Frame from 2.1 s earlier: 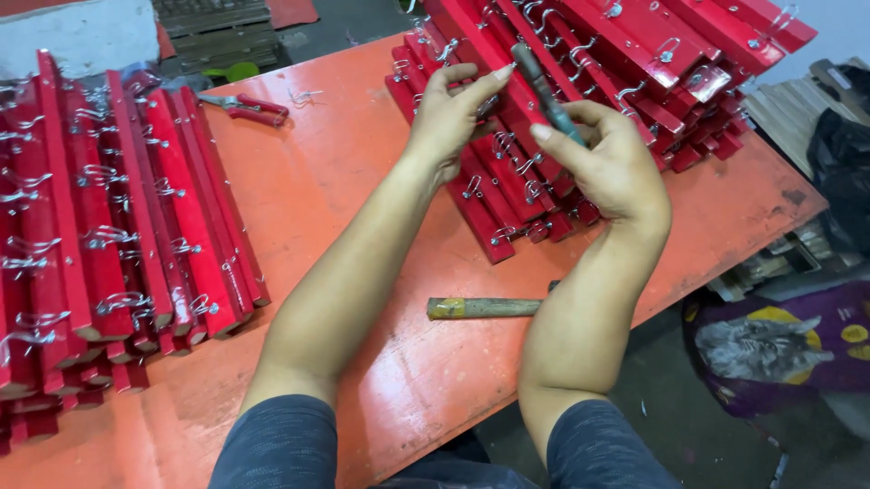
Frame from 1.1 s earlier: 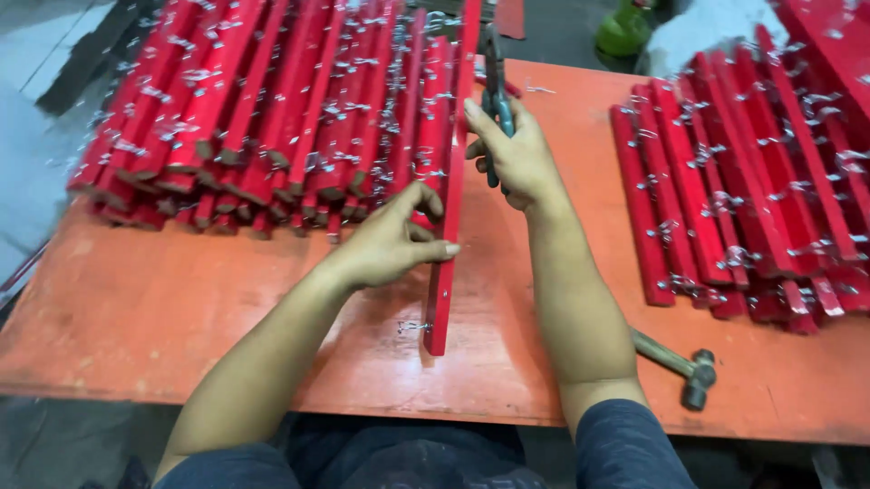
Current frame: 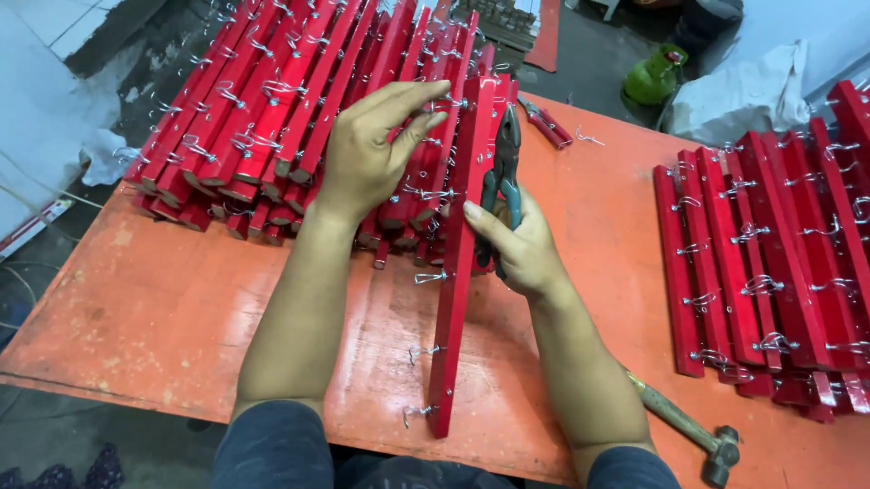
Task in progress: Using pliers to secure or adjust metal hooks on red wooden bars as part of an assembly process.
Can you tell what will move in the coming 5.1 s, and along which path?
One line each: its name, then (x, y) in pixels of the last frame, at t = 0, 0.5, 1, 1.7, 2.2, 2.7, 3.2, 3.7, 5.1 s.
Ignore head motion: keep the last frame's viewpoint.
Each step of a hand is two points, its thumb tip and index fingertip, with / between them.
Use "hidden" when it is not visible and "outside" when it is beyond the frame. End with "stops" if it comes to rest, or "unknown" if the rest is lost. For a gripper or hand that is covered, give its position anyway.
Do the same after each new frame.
red wooden bar with metal hooks: (462, 238) (445, 219) (404, 253) (416, 263) (416, 280) (415, 278) (416, 277) (413, 275) (467, 245)
pliers with teal handles: (504, 177) (474, 155) (425, 190) (470, 193) (479, 201) (480, 181) (484, 171) (478, 179) (502, 182)
left hand: (439, 114)/(447, 80) (403, 106)/(402, 48) (303, 53)/(394, 99) (357, 71)/(417, 117) (385, 97)/(413, 135) (403, 130)/(407, 145) (410, 132)/(413, 146) (408, 127)/(408, 141) (410, 88)/(456, 86)
right hand: (470, 203)/(464, 182) (440, 201)/(444, 174) (401, 244)/(412, 224) (471, 230)/(456, 232) (496, 211)/(483, 230) (504, 190)/(475, 196) (500, 172)/(498, 200) (473, 151)/(519, 219) (472, 227)/(472, 202)

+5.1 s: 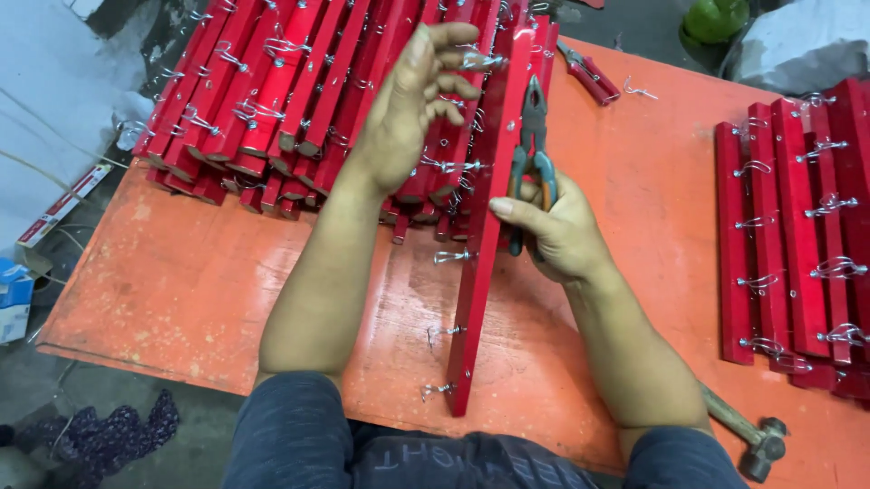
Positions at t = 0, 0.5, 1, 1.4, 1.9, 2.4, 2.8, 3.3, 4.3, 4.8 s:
red wooden bar with metal hooks: (489, 224) (490, 229) (487, 233) (482, 235) (479, 236) (483, 240) (477, 235) (466, 222) (486, 174) (543, 155)
pliers with teal handles: (531, 152) (536, 151) (529, 162) (523, 163) (580, 193) (560, 208) (562, 203) (499, 237) (523, 165) (590, 126)
left hand: (417, 44)/(477, 37) (462, 77)/(508, 69) (501, 111)/(529, 76) (517, 133)/(525, 80) (519, 157)/(528, 87) (525, 171)/(531, 94) (518, 161)/(523, 91) (502, 134)/(497, 83) (429, 47)/(474, 18) (527, 180)/(530, 117)
right hand: (495, 205)/(496, 175) (497, 210)/(498, 181) (507, 195)/(512, 196) (504, 182)/(498, 188) (586, 201)/(568, 222) (575, 216)/(567, 245) (565, 202)/(573, 240) (522, 212)/(504, 288) (490, 211)/(495, 188) (546, 159)/(555, 149)

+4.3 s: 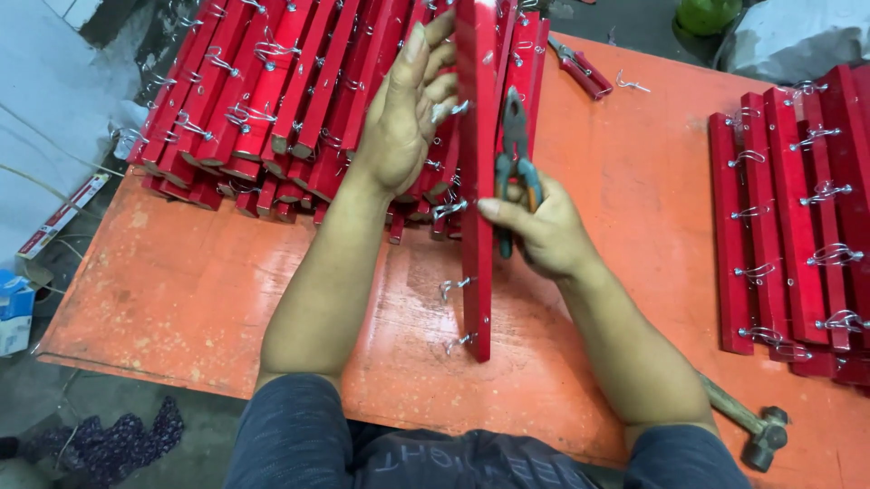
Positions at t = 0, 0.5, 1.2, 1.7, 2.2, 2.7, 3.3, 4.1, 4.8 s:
red wooden bar with metal hooks: (477, 170) (534, 150) (525, 135) (522, 140) (515, 144) (513, 150) (507, 152) (504, 144) (489, 131)
pliers with teal handles: (514, 160) (579, 120) (563, 128) (560, 130) (548, 147) (548, 151) (536, 168) (540, 158) (538, 135)
left hand: (415, 45)/(460, 16) (518, 174)/(519, 112) (486, 94)/(519, 86) (494, 115)/(518, 85) (526, 167)/(535, 99) (511, 148)/(537, 100) (516, 132)/(540, 93) (496, 113)/(527, 84) (470, 108)/(480, 71)
right hand: (483, 207)/(487, 184) (537, 153)/(546, 143) (520, 174)/(525, 138) (514, 186)/(522, 143) (522, 187)/(514, 163) (514, 185)/(512, 163) (502, 191)/(503, 190) (503, 183)/(501, 163) (502, 156)/(507, 142)

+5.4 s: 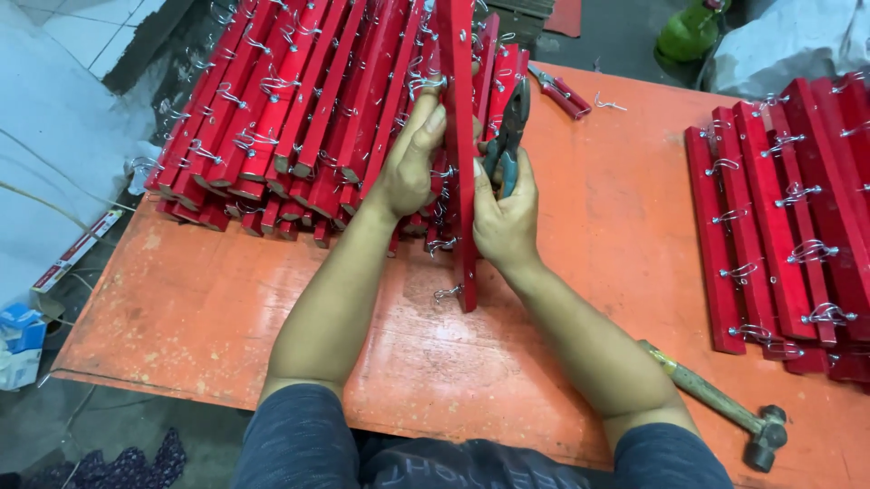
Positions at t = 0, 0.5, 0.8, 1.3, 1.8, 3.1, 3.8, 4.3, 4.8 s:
red wooden bar with metal hooks: (461, 129) (459, 158) (469, 162) (468, 165) (459, 167) (459, 157) (566, 150) (641, 211) (675, 110)
pliers with teal handles: (507, 147) (539, 157) (546, 209) (542, 204) (533, 208) (511, 183) (596, 139) (606, 159) (631, 181)
left hand: (445, 115)/(468, 69) (475, 141)/(477, 85) (489, 156)/(497, 94) (493, 175)/(503, 106) (483, 167)/(487, 110) (441, 82)/(465, 78) (491, 133)/(463, 115) (499, 192)/(512, 147) (554, 224)/(515, 178)
right hand: (475, 159)/(484, 143) (530, 169)/(525, 178) (548, 218)/(546, 233) (540, 211)/(554, 228) (520, 190)/(554, 232) (483, 211)/(491, 202) (604, 141)/(566, 166) (631, 152)/(559, 148) (633, 158)/(608, 145)

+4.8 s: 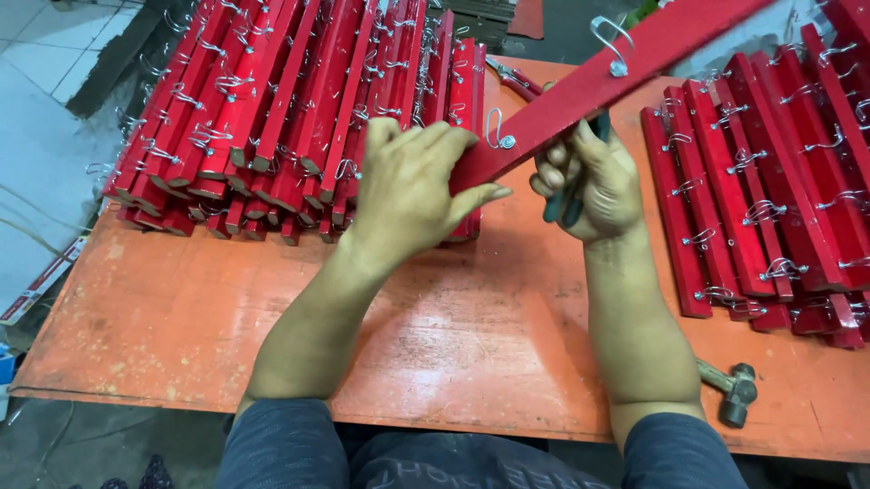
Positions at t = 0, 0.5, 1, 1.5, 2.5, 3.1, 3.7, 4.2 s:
red wooden bar with metal hooks: (612, 75) (507, 120) (474, 146) (467, 144) (427, 145) (419, 156) (420, 158) (423, 148)
pliers with teal handles: (582, 149) (534, 129) (499, 140) (505, 130) (469, 121) (469, 127) (506, 144) (510, 125)
left hand: (511, 193)/(470, 152) (479, 137)/(454, 130) (431, 96)/(436, 105) (426, 99)/(425, 104) (432, 132)/(434, 84) (433, 130)/(427, 85) (439, 134)/(429, 90) (447, 140)/(435, 85)
right hand: (580, 127)/(558, 117) (507, 141)/(513, 149) (472, 165)/(479, 173) (464, 170)/(492, 174) (431, 171)/(445, 160) (443, 164)/(468, 164) (508, 155)/(523, 172) (516, 132)/(511, 142)

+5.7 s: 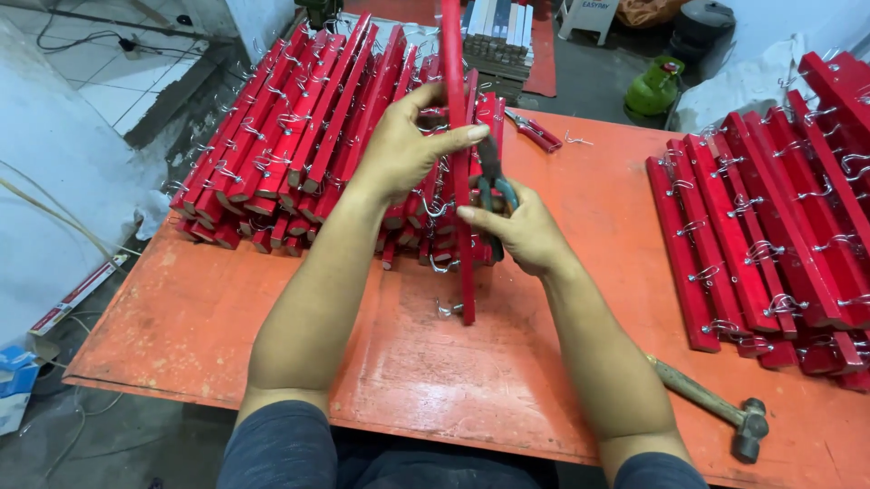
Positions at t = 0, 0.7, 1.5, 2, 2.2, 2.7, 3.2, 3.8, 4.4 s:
red wooden bar with metal hooks: (459, 149) (452, 170) (440, 183) (432, 188) (431, 189) (432, 190) (437, 184) (436, 184) (429, 184)
pliers with teal handles: (492, 183) (484, 182) (473, 192) (466, 196) (465, 196) (466, 198) (473, 194) (470, 194) (459, 198)
left hand: (484, 132)/(472, 96) (404, 48)/(396, 66) (383, 56)/(381, 57) (358, 35)/(397, 66) (355, 32)/(407, 60) (357, 36)/(403, 54) (366, 60)/(390, 58) (365, 41)/(366, 73) (422, 78)/(420, 50)
right hand: (463, 209)/(470, 189) (455, 218)/(469, 204) (444, 229)/(452, 207) (436, 236)/(443, 213) (436, 238)/(445, 214) (437, 239)/(447, 219) (442, 235)/(450, 212) (442, 237)/(452, 214) (435, 244)/(466, 230)

